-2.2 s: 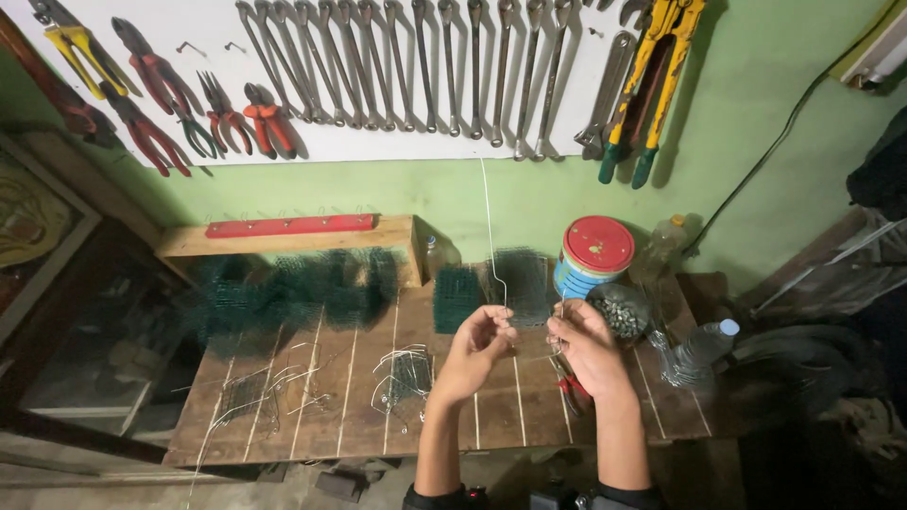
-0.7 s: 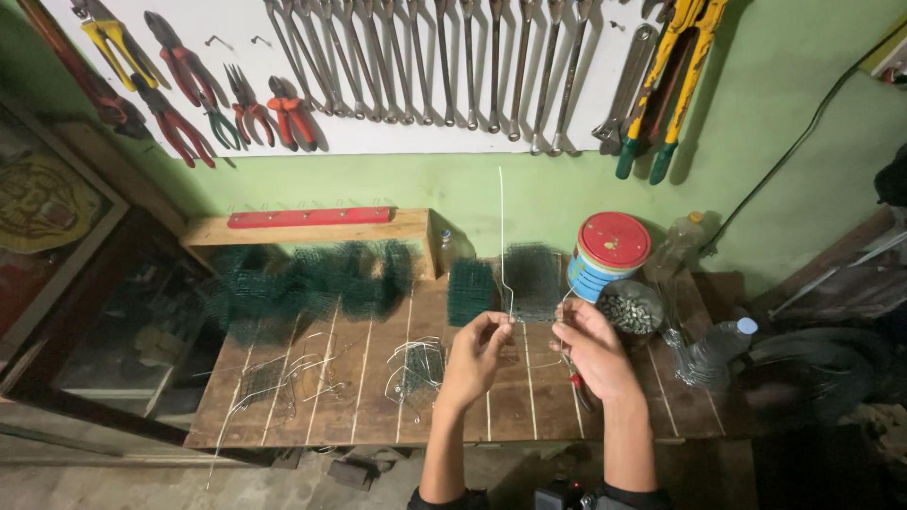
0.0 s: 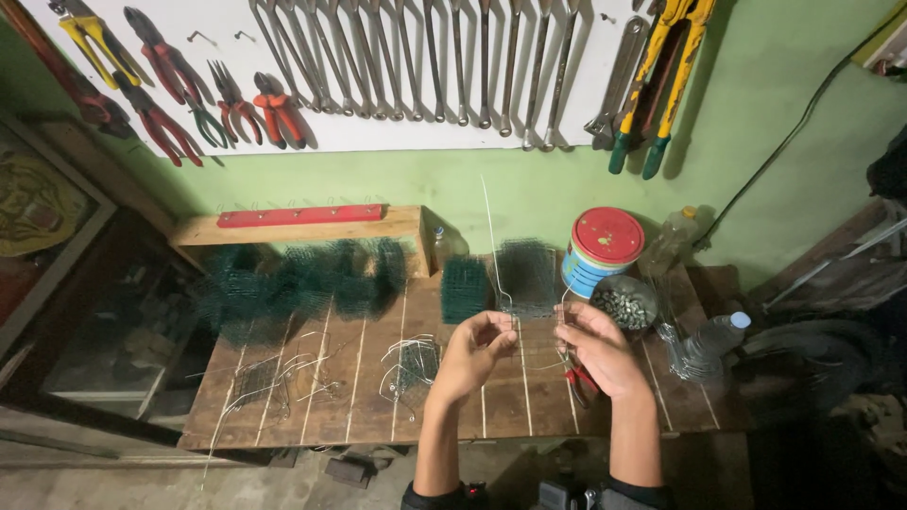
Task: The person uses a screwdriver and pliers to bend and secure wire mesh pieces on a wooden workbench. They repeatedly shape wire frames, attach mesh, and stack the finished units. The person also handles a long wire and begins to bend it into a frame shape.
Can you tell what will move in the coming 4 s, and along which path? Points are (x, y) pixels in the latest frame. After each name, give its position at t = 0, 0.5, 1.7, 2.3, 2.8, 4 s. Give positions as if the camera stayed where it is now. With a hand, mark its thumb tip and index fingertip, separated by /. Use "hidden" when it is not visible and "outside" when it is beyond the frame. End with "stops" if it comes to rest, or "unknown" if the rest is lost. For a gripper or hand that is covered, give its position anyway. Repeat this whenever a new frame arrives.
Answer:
bent wire frame with mesh: (536, 326) (539, 326) (531, 324) (522, 324) (518, 324) (513, 292)
left hand: (514, 334)/(514, 325) (518, 333)/(518, 323) (507, 321)/(509, 314) (498, 316)/(504, 306) (494, 315)/(501, 308) (520, 318)/(447, 274)
right hand: (562, 329)/(557, 310) (568, 323)/(567, 311) (555, 331)/(556, 317) (545, 331)/(546, 319) (540, 335)/(544, 327) (537, 313)/(548, 309)

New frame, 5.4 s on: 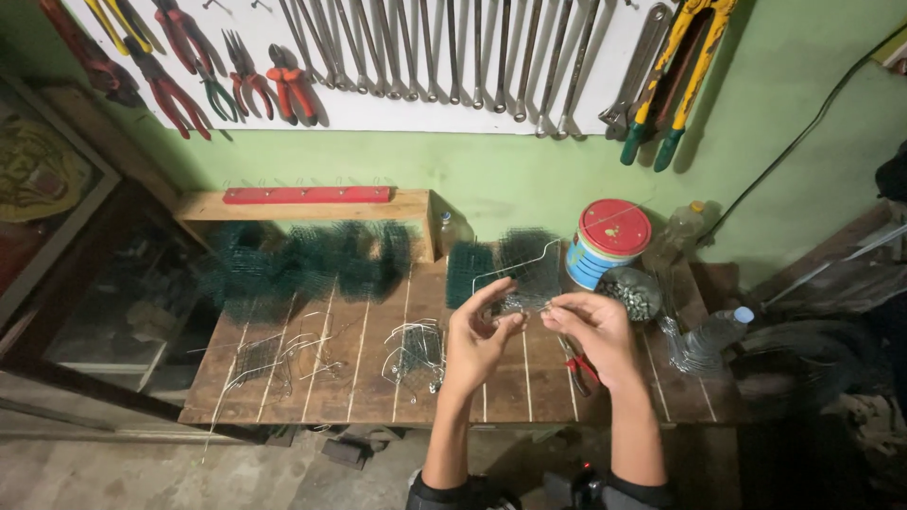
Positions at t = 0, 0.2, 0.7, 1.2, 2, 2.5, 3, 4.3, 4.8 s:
bent wire frame with mesh: (516, 286) (507, 284) (496, 282) (495, 283) (491, 287) (495, 288) (495, 286) (493, 272) (459, 266)
left hand: (517, 317)/(509, 278) (510, 313)/(500, 275) (503, 309)/(491, 272) (501, 313)/(491, 274) (500, 319)/(488, 275) (510, 323)/(505, 287) (515, 327)/(511, 290) (497, 305)/(499, 275) (468, 301)/(472, 269)
right hand: (558, 312)/(554, 301) (554, 309)/(545, 292) (544, 304)/(535, 284) (540, 299)/(534, 300) (534, 300)/(531, 308) (538, 298)/(536, 305) (539, 296)/(537, 298) (533, 284)/(530, 289) (501, 276)/(500, 282)

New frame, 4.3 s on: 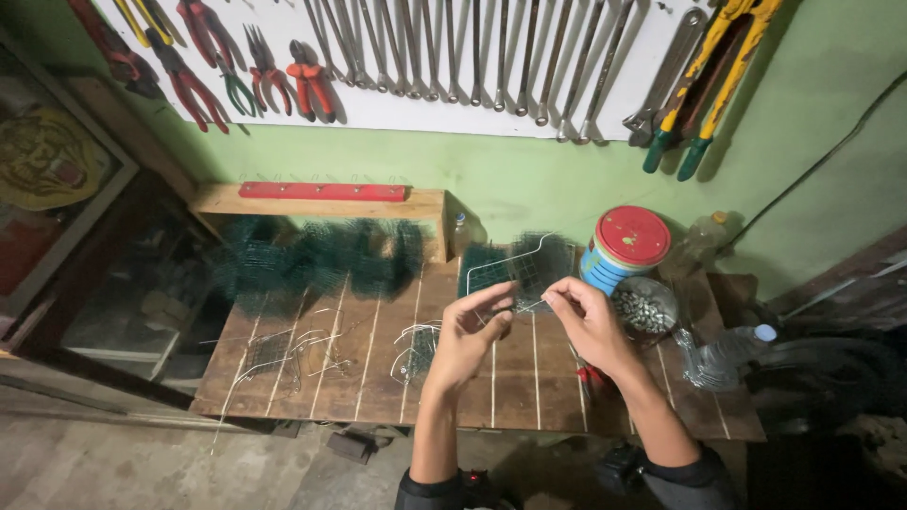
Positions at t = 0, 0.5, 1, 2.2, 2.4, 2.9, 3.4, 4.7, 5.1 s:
bent wire frame with mesh: (507, 282) (472, 275) (442, 278) (401, 286) (396, 287) stops
left hand: (510, 317)/(514, 286) (481, 312)/(486, 279) (448, 303)/(453, 273) (414, 316)/(418, 285) (411, 318)/(414, 285) stops
right hand: (548, 296)/(544, 301) (516, 287)/(514, 293) (486, 289)/(485, 296) (454, 313)/(445, 293) (446, 315)/(438, 294) (438, 322)/(436, 295) (426, 320)/(427, 294) (440, 313)/(431, 290) (436, 315)/(428, 292)

